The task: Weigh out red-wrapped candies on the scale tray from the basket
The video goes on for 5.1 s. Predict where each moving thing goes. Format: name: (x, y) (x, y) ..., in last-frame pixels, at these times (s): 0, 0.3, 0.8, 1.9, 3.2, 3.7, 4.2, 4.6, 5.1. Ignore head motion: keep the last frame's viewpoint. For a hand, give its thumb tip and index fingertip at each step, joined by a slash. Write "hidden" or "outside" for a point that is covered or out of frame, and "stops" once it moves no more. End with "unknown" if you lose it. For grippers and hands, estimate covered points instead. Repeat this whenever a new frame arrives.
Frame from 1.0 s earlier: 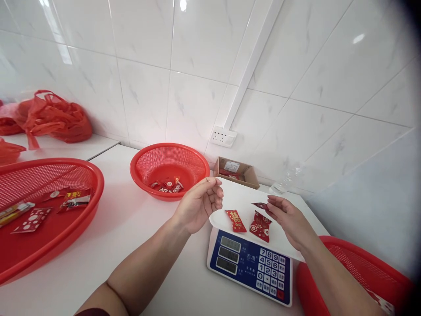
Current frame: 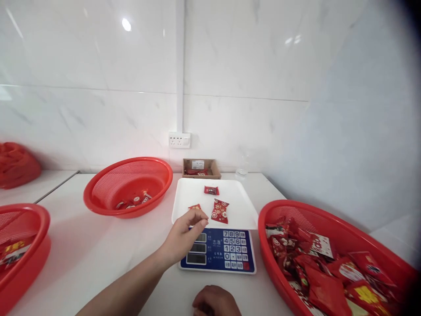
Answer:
red snack packet with yellow label: (368, 299) (368, 299) (368, 299) (319, 242) (210, 276) (208, 198) (204, 185) stops
red snack packet with round gold emblem: (327, 292) (327, 292) (327, 292) (332, 221) (191, 261) (185, 259) (199, 281) (200, 298) (202, 301)
left hand: (204, 217)/(206, 220) (217, 234)/(216, 209) (284, 248)/(285, 222) (345, 242)/(335, 227) (203, 289)/(200, 252) (183, 280)/(196, 264) (186, 303)/(213, 289) (203, 286)/(207, 301) (207, 292)/(209, 307)
right hand: (198, 309)/(192, 306) (203, 304)/(193, 296) outside/(191, 303) outside/(192, 303) unknown

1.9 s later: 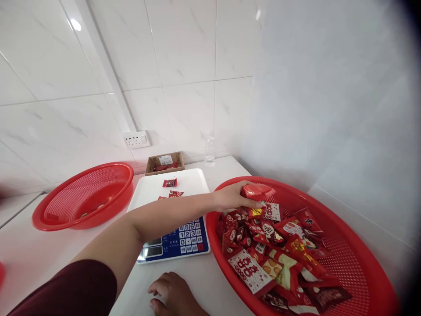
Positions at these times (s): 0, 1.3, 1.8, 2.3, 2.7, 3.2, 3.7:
red snack packet with yellow label: (255, 212) (155, 267) (160, 193) (157, 182) stops
red snack packet with round gold emblem: (258, 190) (134, 258) (122, 257) (124, 276) (140, 290) (142, 292) (145, 292)
left hand: (264, 207)/(263, 195) (133, 282)/(147, 247) (110, 278)/(136, 259) (97, 299)/(143, 279) (139, 278)/(150, 290) (143, 283)/(151, 296) (145, 284)/(155, 293)

